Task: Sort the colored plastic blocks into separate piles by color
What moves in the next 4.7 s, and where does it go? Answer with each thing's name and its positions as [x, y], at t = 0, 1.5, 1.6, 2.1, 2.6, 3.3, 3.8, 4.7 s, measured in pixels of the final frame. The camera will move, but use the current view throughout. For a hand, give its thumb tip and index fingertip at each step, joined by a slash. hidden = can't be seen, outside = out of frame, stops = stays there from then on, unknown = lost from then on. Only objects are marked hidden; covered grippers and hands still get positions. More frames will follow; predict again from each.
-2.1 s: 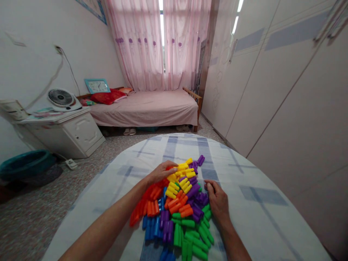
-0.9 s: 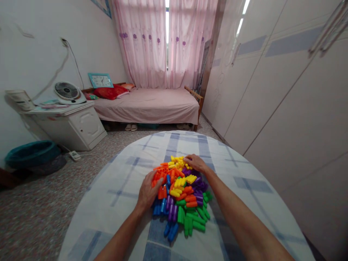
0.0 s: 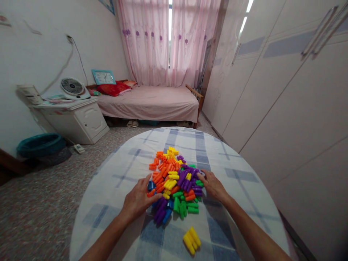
pile of colored plastic blocks: [174, 184] [177, 176] [176, 176] [178, 174] [178, 177] [179, 180] [179, 179] [175, 181]
left hand: [160, 192]/[152, 174] [172, 202]/[169, 178] [174, 192]/[169, 170] [161, 155]/[161, 149] [166, 154]/[167, 149] [163, 145]/[166, 146] [179, 146]/[178, 150] [161, 222]/[156, 184]

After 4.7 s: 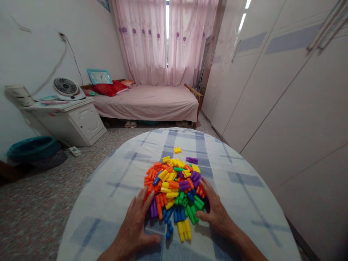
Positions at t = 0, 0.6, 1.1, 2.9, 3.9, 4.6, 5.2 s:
left hand: [159, 236]/[153, 193] [172, 203]/[172, 184] [170, 183]/[172, 168] [145, 175]/[149, 168] [157, 255]/[159, 228] outside/[133, 245] [127, 205]/[129, 194]
right hand: [196, 212]/[200, 181] [187, 195]/[185, 182] [188, 185]/[191, 166] unknown

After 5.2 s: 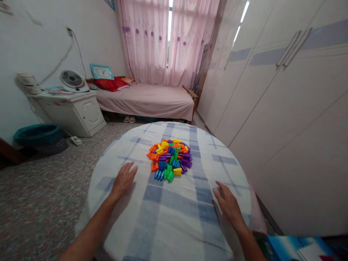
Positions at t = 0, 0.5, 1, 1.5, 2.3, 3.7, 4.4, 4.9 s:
purple double block: hidden hidden hidden hidden [186, 151] [206, 156] stops
left hand: [136, 170]/[136, 165] [161, 155]/[159, 148] [155, 152]/[154, 147] [150, 153]/[144, 148] [150, 152]/[149, 149] stops
right hand: [215, 190]/[214, 183] [185, 154]/[190, 150] [162, 149]/[160, 144] [185, 148]/[183, 146] [192, 157]/[190, 148] [209, 154]/[209, 154] [185, 167]/[187, 164] [178, 169]/[180, 159]

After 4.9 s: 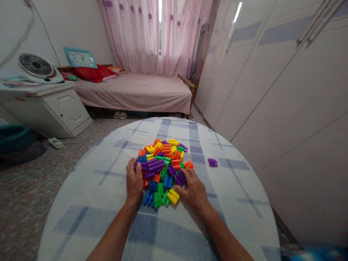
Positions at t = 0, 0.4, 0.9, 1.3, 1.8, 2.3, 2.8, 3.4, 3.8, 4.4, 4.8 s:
purple plastic block: [182, 177] [183, 180] [188, 181] [222, 164] [216, 159] [214, 158] [214, 158] [214, 158] [214, 158] [214, 158] hidden
purple plastic block: [184, 147] [184, 147] [184, 147] [184, 147] [184, 147] [184, 147] [192, 145] [206, 153] stops
purple single block: hidden hidden hidden hidden hidden [227, 171] [227, 171] [227, 170] [215, 161] [218, 165] [218, 165]
purple triple block: hidden hidden [181, 186] [181, 186] [181, 186] [181, 186] [181, 186] [181, 186] [181, 186] [181, 185] [202, 155]
right hand: [178, 185]/[179, 170] [183, 185]/[180, 173] [191, 186]/[183, 181] [220, 164]/[220, 162] [217, 158]/[216, 156] [193, 151]/[191, 145] [196, 148]/[194, 145] [227, 162]/[229, 163] [211, 161]/[210, 157] [186, 186]/[181, 181] [203, 155]/[200, 153]

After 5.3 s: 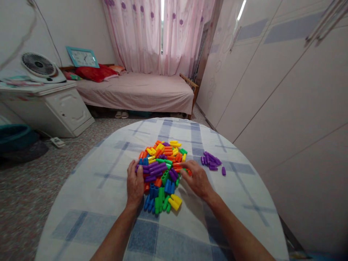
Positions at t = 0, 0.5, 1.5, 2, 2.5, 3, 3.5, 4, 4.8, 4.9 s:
purple plastic block: [173, 175] [184, 169] [214, 155] [214, 155] hidden hidden hidden hidden hidden hidden
purple plastic block: [159, 169] [159, 169] [159, 169] [158, 166] [206, 146] [201, 152] stops
left hand: [139, 166]/[140, 160] [140, 166]/[140, 160] [139, 166]/[139, 160] [140, 166]/[139, 160] [140, 166]/[140, 160] [139, 166]/[140, 160] [135, 167]/[138, 160] [138, 165]/[141, 166] [145, 166]/[146, 167] [145, 166]/[146, 167]
right hand: [182, 169]/[180, 167] [186, 170]/[184, 166] [170, 168]/[169, 160] [159, 171]/[159, 160] [206, 149]/[207, 144] [218, 155]/[221, 151] [205, 158]/[207, 151] [150, 180]/[155, 169] [164, 173]/[162, 170] [163, 175]/[160, 169]

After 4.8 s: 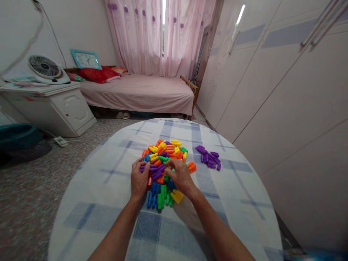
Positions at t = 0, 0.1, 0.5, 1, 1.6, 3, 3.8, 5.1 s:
purple plastic block: [158, 173] [158, 173] [155, 171] [210, 149] [209, 152] hidden hidden hidden
left hand: [148, 163]/[149, 164] [148, 162]/[149, 164] [148, 163]/[148, 163] [150, 164]/[148, 163] [142, 163]/[146, 163] [146, 165]/[145, 160] [146, 166]/[145, 161] [151, 161]/[152, 158]
right hand: [166, 169]/[164, 167] [165, 171]/[162, 166] [157, 175]/[158, 169] [211, 150]/[212, 147] [206, 150]/[204, 149] [220, 162]/[218, 160] [200, 163]/[197, 158] [195, 166]/[192, 163]

